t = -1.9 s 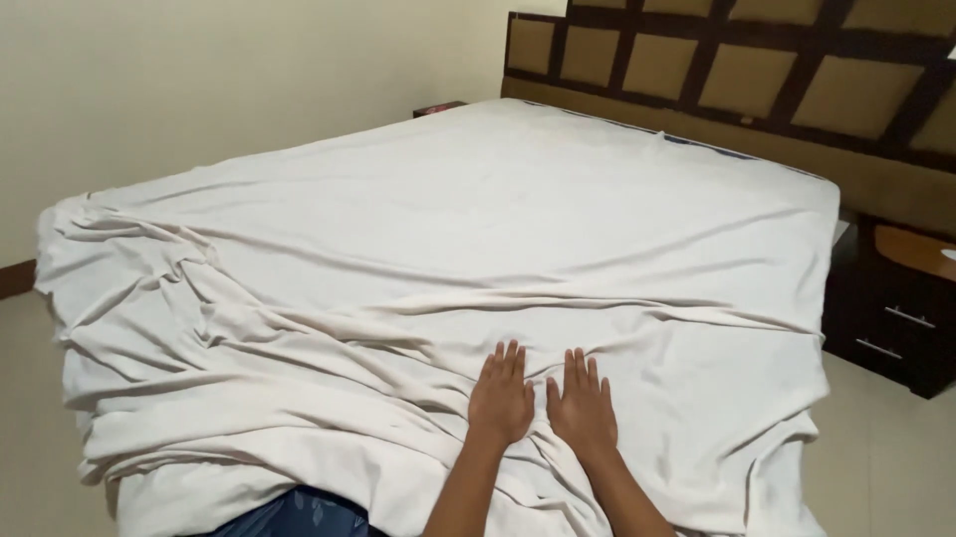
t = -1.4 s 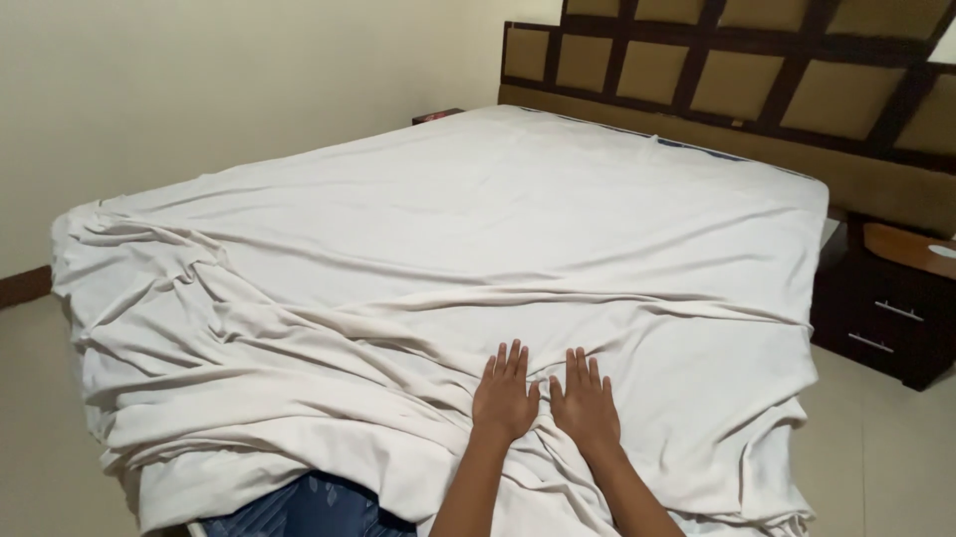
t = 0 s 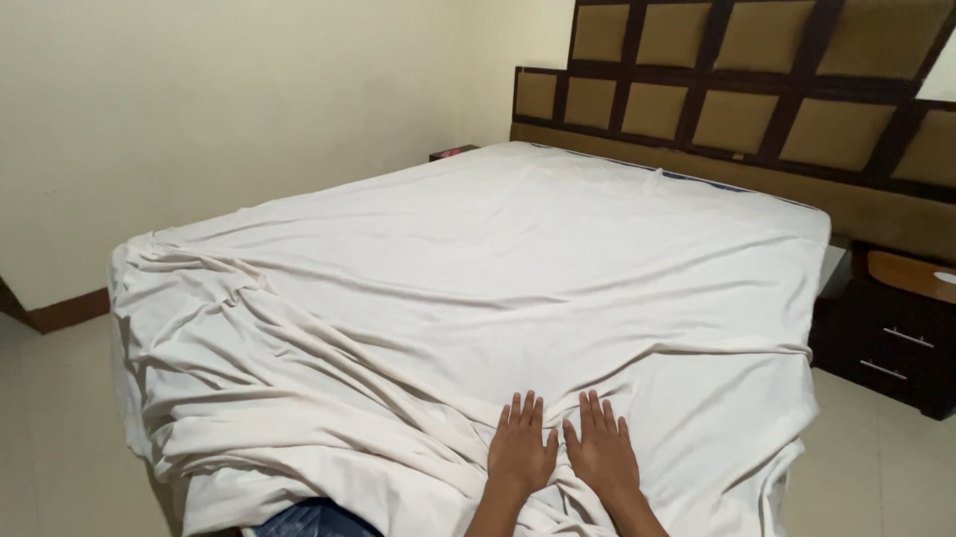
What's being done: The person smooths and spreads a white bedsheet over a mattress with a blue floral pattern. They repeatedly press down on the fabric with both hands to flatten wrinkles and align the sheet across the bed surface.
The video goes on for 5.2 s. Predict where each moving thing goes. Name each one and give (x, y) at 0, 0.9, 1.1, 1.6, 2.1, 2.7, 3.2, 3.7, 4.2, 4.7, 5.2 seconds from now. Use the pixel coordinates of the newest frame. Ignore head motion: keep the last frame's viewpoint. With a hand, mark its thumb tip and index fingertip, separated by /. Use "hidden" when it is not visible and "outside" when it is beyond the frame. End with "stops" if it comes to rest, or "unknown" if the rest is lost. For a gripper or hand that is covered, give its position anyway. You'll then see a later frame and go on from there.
left hand: (555, 434)/(537, 400) (558, 441)/(541, 406) (559, 441)/(540, 408) (559, 445)/(541, 411) (560, 452)/(541, 413) (560, 454)/(541, 414) (561, 471)/(541, 427) (562, 452)/(542, 408) (544, 402)/(533, 371) (532, 407)/(514, 379) (535, 410)/(517, 381)
right hand: (567, 425)/(587, 393) (570, 434)/(590, 402) (571, 435)/(591, 403) (571, 439)/(591, 406) (572, 444)/(592, 411) (570, 447)/(590, 412) (571, 460)/(594, 422) (569, 448)/(596, 412) (549, 403)/(572, 375) (550, 404)/(574, 375) (553, 415)/(577, 386)

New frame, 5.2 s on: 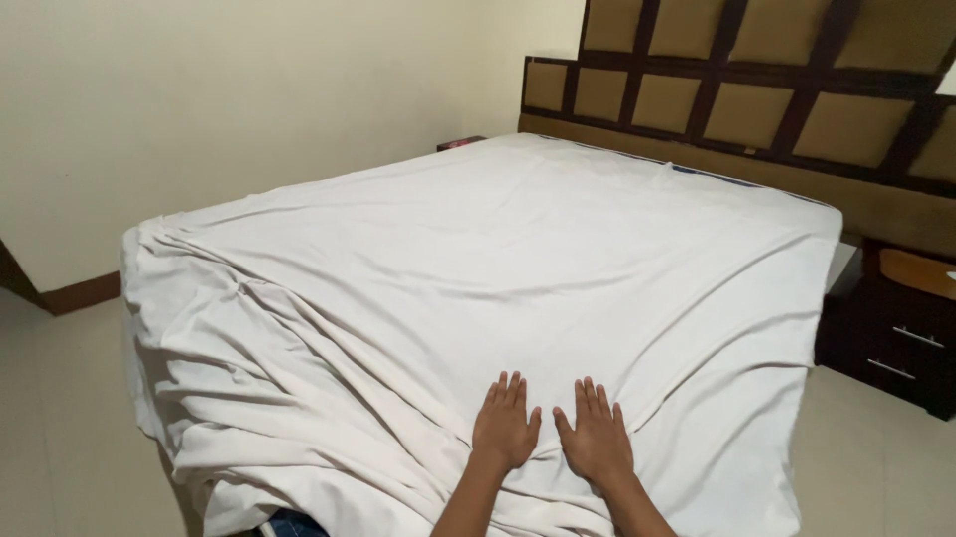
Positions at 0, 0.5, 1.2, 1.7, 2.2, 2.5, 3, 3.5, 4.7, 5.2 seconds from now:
left hand: (537, 408)/(519, 377) (538, 417)/(519, 386) (541, 421)/(523, 389) (542, 426)/(523, 394) (543, 430)/(523, 395) (538, 419)/(525, 391) (525, 244)/(509, 223) (517, 123)/(493, 104) (566, 455)/(527, 400) (544, 529)/(523, 480)
right hand: (556, 413)/(581, 382) (556, 418)/(582, 386) (561, 426)/(589, 393) (563, 431)/(591, 398) (560, 431)/(588, 398) (561, 419)/(582, 392) (597, 252)/(616, 234) (633, 84)/(658, 81) (678, 369)/(708, 333) (565, 524)/(597, 479)

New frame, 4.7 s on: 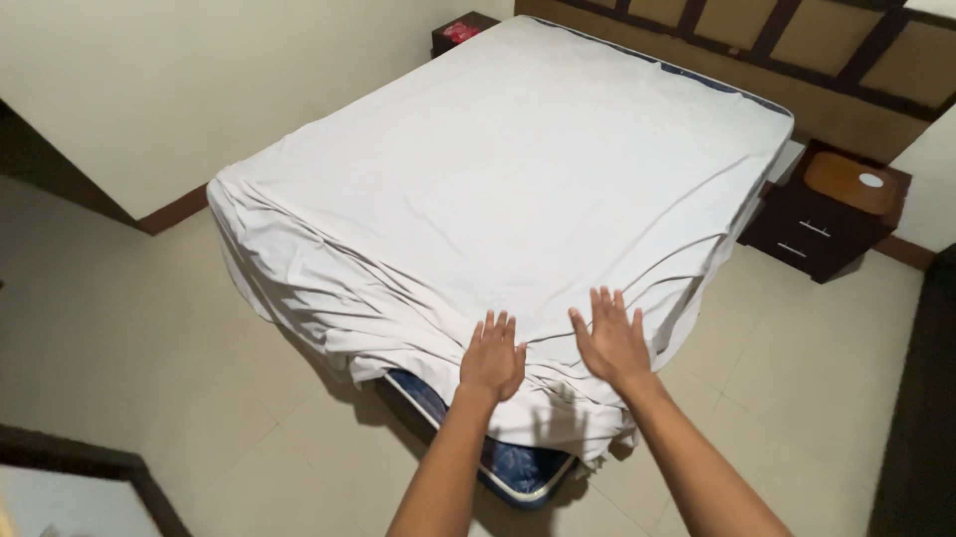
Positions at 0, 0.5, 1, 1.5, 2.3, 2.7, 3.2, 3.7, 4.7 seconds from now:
white bedsheet: (485, 216) (485, 216) (483, 276) (471, 270) (472, 280) (469, 281) (470, 284) (468, 282) (472, 295)
left hand: (524, 345)/(509, 317) (518, 365)/(509, 342) (518, 356)/(514, 330) (518, 356)/(515, 330) (517, 366)/(512, 339) (516, 371)/(511, 343) (516, 377)/(512, 351) (516, 379)/(511, 353) (513, 390)/(509, 365)
right hand: (572, 315)/(597, 290) (529, 364)/(550, 341) (526, 353)/(547, 332) (525, 355)/(550, 331) (523, 366)/(551, 343) (522, 372)/(551, 349) (523, 375)/(551, 351) (524, 377)/(550, 354) (522, 389)/(547, 364)

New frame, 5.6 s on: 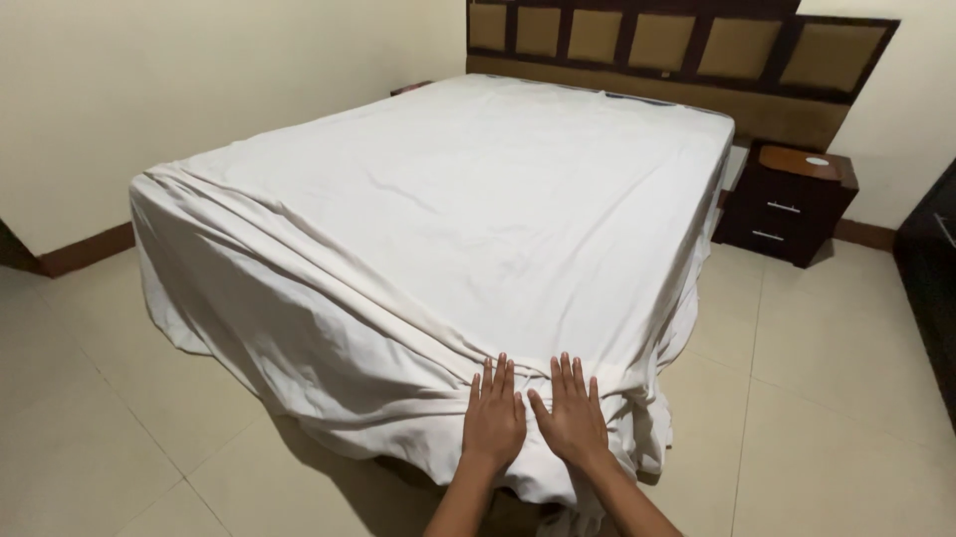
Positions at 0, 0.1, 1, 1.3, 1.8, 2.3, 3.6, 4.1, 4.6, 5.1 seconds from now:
left hand: (520, 394)/(508, 359) (520, 397)/(509, 363) (524, 403)/(514, 366) (529, 366)/(522, 336) (529, 369)/(520, 338) (528, 386)/(519, 352) (529, 421)/(519, 381) (529, 381)/(525, 349) (533, 328)/(535, 309) (539, 335)/(535, 307)
right hand: (531, 394)/(558, 358) (531, 396)/(559, 358) (536, 404)/(563, 367) (539, 368)/(557, 338) (535, 369)/(555, 338) (533, 387)/(558, 354) (537, 421)/(567, 381) (549, 377)/(556, 347) (555, 330)/(556, 310) (544, 339)/(560, 310)

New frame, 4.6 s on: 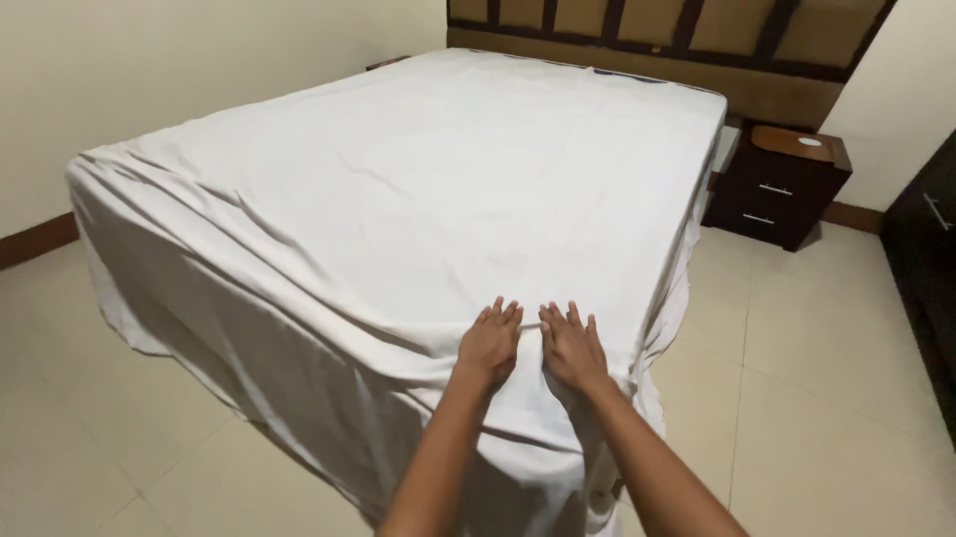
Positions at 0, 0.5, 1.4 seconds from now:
left hand: (517, 327)/(519, 305) (524, 334)/(519, 304) (520, 370)/(511, 334)
right hand: (540, 329)/(542, 305) (529, 339)/(547, 307) (530, 374)/(554, 337)

